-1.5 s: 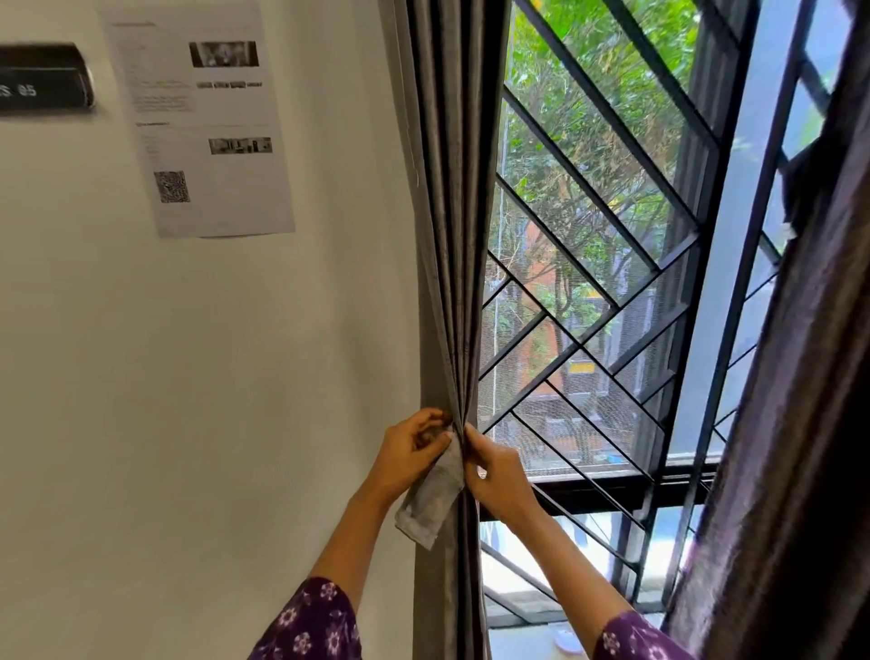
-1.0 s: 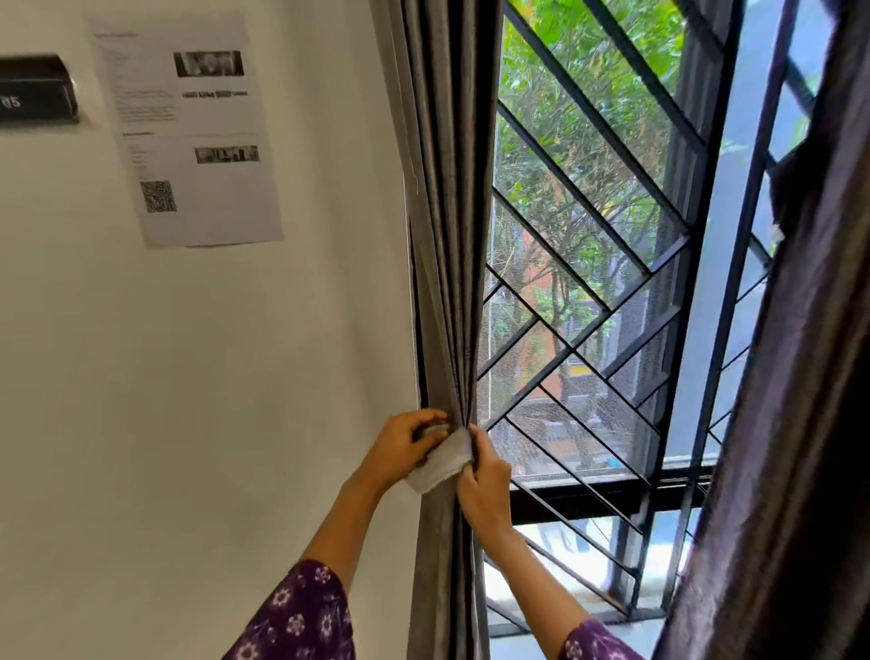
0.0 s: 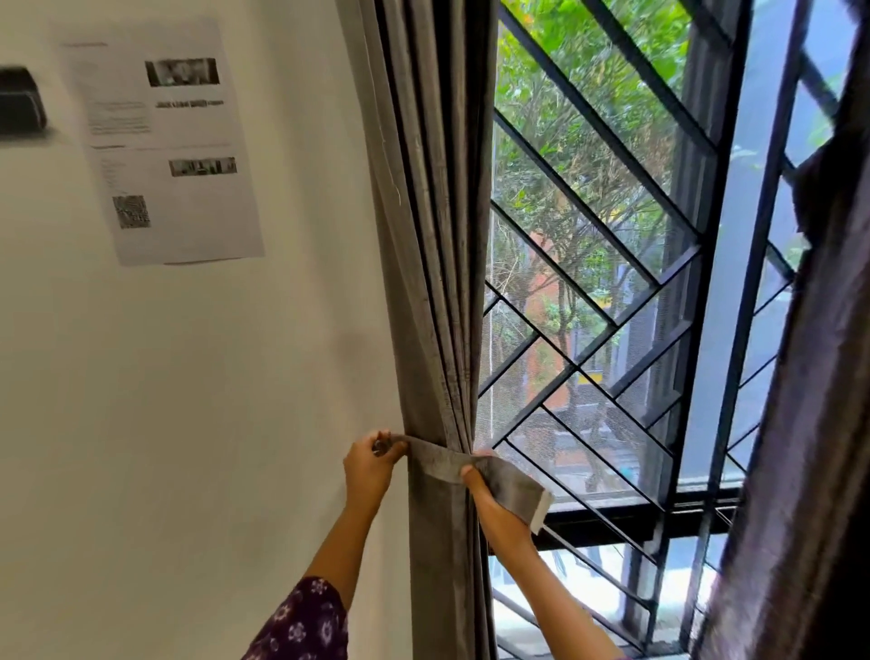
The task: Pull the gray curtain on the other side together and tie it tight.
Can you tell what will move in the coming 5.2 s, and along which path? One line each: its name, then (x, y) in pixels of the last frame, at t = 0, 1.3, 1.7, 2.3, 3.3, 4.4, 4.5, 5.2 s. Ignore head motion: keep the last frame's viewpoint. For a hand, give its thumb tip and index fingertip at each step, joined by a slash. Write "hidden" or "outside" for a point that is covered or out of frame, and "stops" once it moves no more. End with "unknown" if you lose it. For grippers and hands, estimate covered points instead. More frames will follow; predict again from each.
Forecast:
gray curtain: (436, 306) (450, 301) (451, 304) (451, 308) (465, 322) (449, 309) (447, 311) (425, 302)
gray fabric tieback: (462, 467) (507, 462) (502, 466) (480, 474) (509, 499) (504, 500) (501, 493) (450, 501)
right hand: (463, 464)/(464, 460) (500, 461)/(494, 450) (489, 473)/(490, 467) (490, 474)/(498, 450) (556, 481)/(544, 490) (547, 499)/(537, 510) (542, 482)/(541, 490) (471, 538)/(474, 540)

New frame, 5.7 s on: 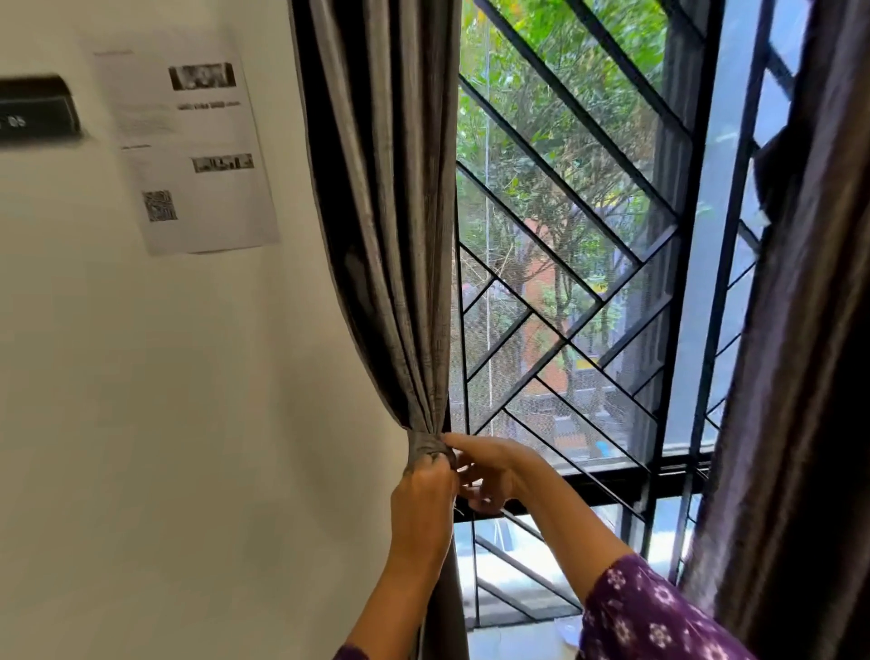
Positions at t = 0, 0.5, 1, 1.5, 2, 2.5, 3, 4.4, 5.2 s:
gray curtain: (394, 286) (395, 284) (445, 281) (442, 281) (448, 284) (446, 278) (447, 274) (435, 270) (425, 269)
gray fabric tieback: (428, 446) (425, 454) (460, 452) (463, 461) (469, 461) (469, 461) (472, 448) (455, 429) (443, 424)
left hand: (464, 491)/(458, 485) (441, 479)/(439, 478) (461, 485)/(445, 447) (467, 484)/(470, 481) (473, 486)/(469, 479) (475, 486)/(471, 481) (453, 482)/(467, 487) (481, 465)/(505, 492) (471, 446)/(471, 441)
right hand: (436, 437)/(454, 469) (434, 453)/(437, 456) (460, 419)/(443, 432) (462, 431)/(468, 441) (490, 436)/(498, 451) (493, 431)/(494, 441) (497, 421)/(501, 428) (488, 454)/(470, 443) (455, 390)/(457, 402)

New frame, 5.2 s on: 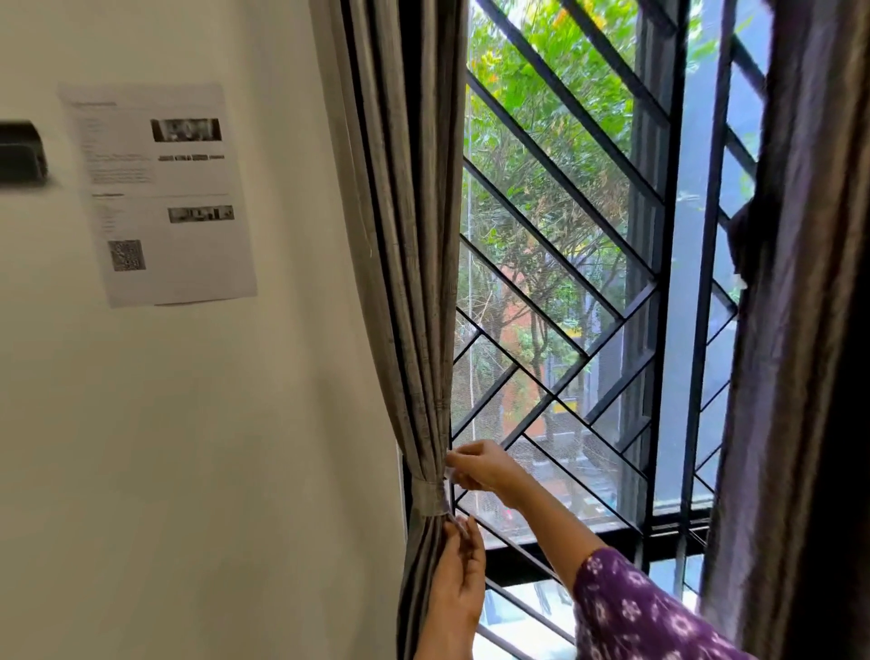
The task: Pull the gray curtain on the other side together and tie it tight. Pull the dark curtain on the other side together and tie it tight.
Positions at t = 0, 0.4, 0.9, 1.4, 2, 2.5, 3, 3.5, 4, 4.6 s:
gray curtain: (411, 327) (413, 326) (423, 328) (406, 324) (422, 324) (417, 323) (403, 304) stops
dark brown curtain: (791, 408) (791, 408) (791, 408) (791, 408) (791, 408) (791, 408) (791, 408) (791, 408) outside outside
left hand: (460, 522)/(460, 513) (446, 524)/(451, 515) (455, 534)/(458, 531) (440, 520)/(428, 482) (438, 527)/(438, 524) (442, 535)/(436, 517) (620, 563)/(577, 526) (834, 394)/(760, 361) (792, 290)/(801, 256) (868, 163)/(821, 139)
right hand: (442, 456)/(444, 469) (438, 462)/(441, 466) (451, 450)/(458, 457) (431, 514)/(430, 516) (459, 547)/(454, 525) (446, 546)/(453, 503) (627, 563)/(635, 522) (865, 452)/outside (831, 323)/outside outside

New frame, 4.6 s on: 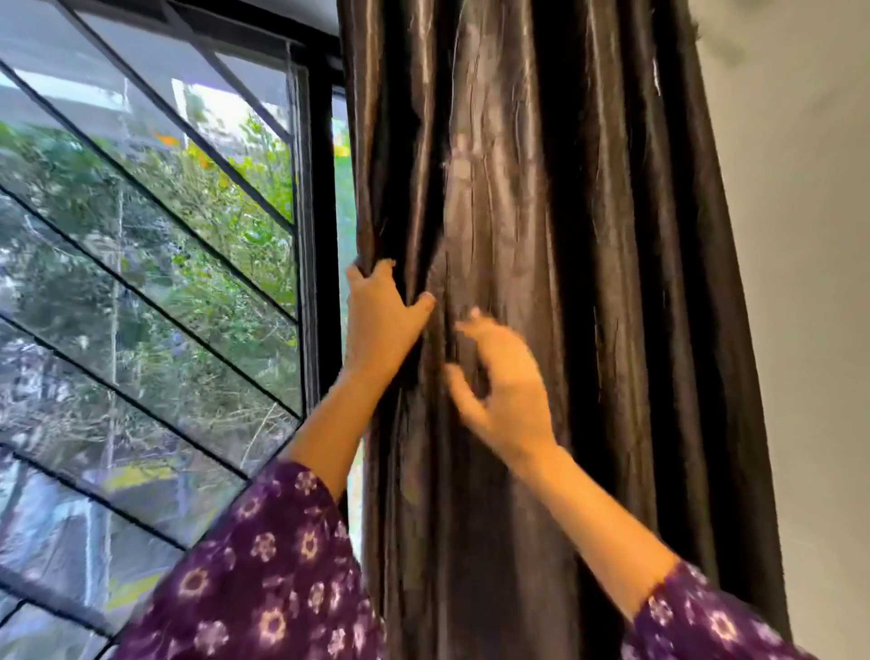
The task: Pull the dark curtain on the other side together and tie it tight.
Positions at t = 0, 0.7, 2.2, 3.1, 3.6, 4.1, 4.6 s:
dark brown curtain: (462, 367) (468, 262) (283, 207) (382, 367) (383, 372) (381, 366) (367, 371)
left hand: (429, 290)/(391, 260) (358, 184)/(353, 176) (254, 117)/(250, 106) (373, 406)/(368, 388) (387, 408)/(377, 374) (385, 405)/(390, 415) (366, 429)/(352, 396)
right hand: (449, 364)/(460, 324) (445, 189)/(447, 161) (268, 80)/(276, 85) (390, 398)/(378, 367) (353, 424)/(347, 390) (353, 466)/(342, 429) (405, 478)/(379, 485)

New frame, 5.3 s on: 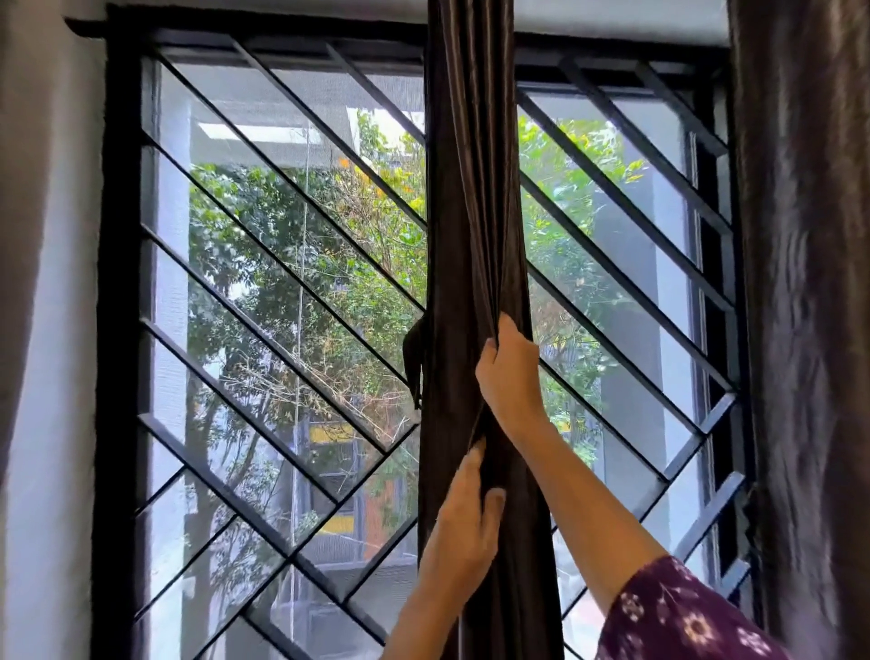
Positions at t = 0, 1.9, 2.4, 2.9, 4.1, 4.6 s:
dark brown curtain: (472, 354) (478, 348) (478, 344) (471, 344) (483, 339) (480, 334)
dark brown fabric tieback: (413, 357) (413, 357) (413, 357) (413, 357) (464, 352) (487, 350)
left hand: (505, 479)/(490, 435) (520, 359)/(468, 357) (488, 383)/(446, 354) (462, 383)/(467, 386) (465, 361)/(457, 331) (466, 310)/(488, 327)

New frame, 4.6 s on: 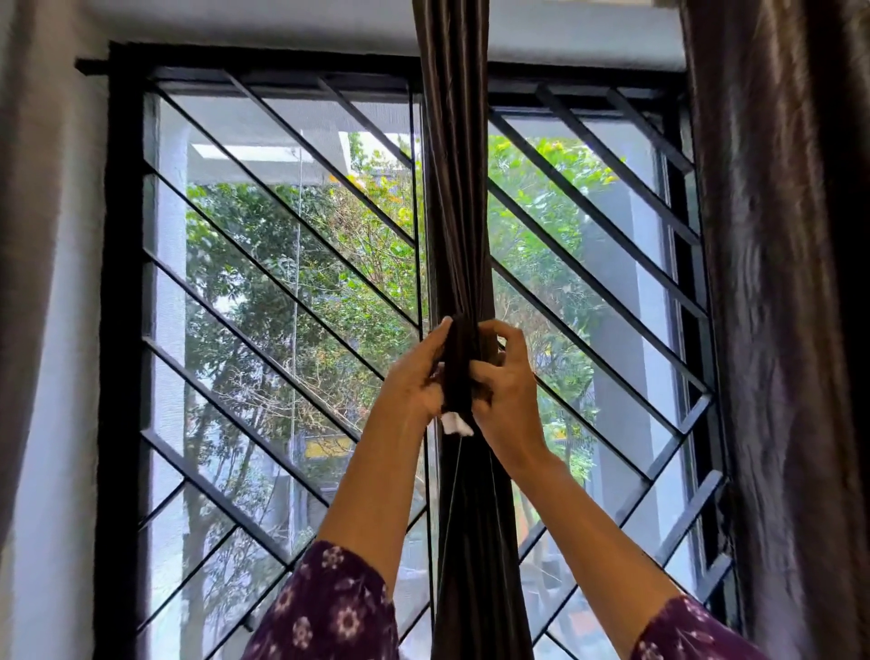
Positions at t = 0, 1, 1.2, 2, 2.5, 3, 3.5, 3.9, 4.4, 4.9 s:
dark brown curtain: (465, 347) (466, 358) (468, 354) (498, 349) (487, 349) (496, 353) (477, 348) (527, 347) (540, 346) (529, 342)
dark brown fabric tieback: (458, 365) (475, 327) (476, 326) (504, 319) (508, 314) (503, 321) (515, 321) (542, 314) (558, 309) (566, 307)
left hand: (452, 325)/(471, 340) (455, 326)/(460, 334) (459, 317)/(478, 325) (507, 315)/(532, 325) (516, 312)/(514, 321) (470, 310)/(529, 344) (511, 364)/(502, 356) (542, 367)/(514, 365) (624, 337)/(610, 306) (592, 315)/(585, 296)
right hand: (456, 377)/(448, 368) (470, 370)/(492, 320) (472, 370)/(492, 326) (524, 312)/(536, 314) (530, 300)/(536, 297) (520, 327)/(523, 325) (551, 312)/(556, 310) (576, 305)/(577, 305) (602, 289)/(602, 288) (623, 294)/(622, 273)

